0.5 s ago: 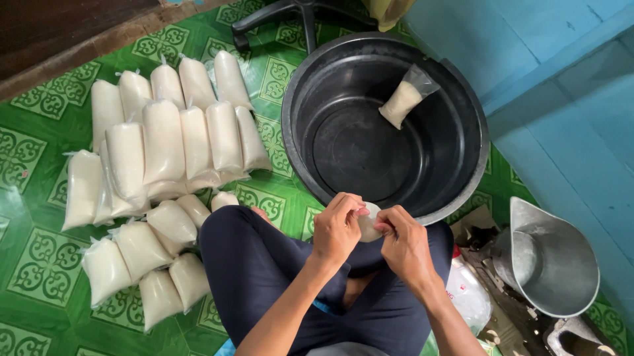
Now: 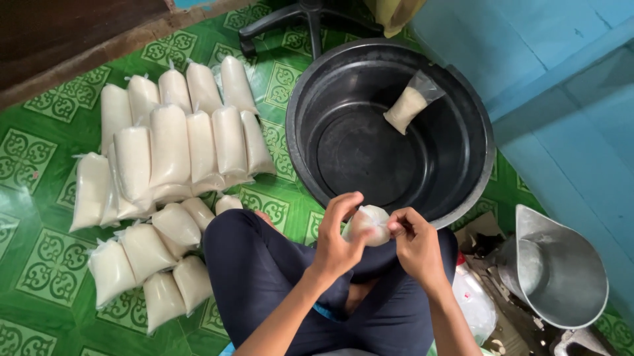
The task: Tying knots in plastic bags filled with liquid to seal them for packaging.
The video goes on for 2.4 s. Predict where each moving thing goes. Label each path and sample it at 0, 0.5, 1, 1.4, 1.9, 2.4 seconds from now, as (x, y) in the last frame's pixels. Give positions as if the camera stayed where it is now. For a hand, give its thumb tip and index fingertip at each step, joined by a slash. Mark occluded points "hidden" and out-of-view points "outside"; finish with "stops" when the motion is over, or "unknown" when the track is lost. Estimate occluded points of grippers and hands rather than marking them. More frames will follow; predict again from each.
knotted plastic bag with white filling: (369, 225) (370, 219) (401, 212) (471, 168) (475, 171) (340, 207)
left hand: (380, 226)/(362, 204) (384, 235)/(360, 198) (399, 251)/(377, 211) (406, 285)/(390, 238) (400, 299)/(389, 259) (270, 272)/(333, 254)
right hand: (391, 219)/(387, 226) (400, 235)/(375, 245) (431, 198)/(392, 185) (489, 183)/(481, 106) (517, 178)/(466, 91) (313, 244)/(357, 182)

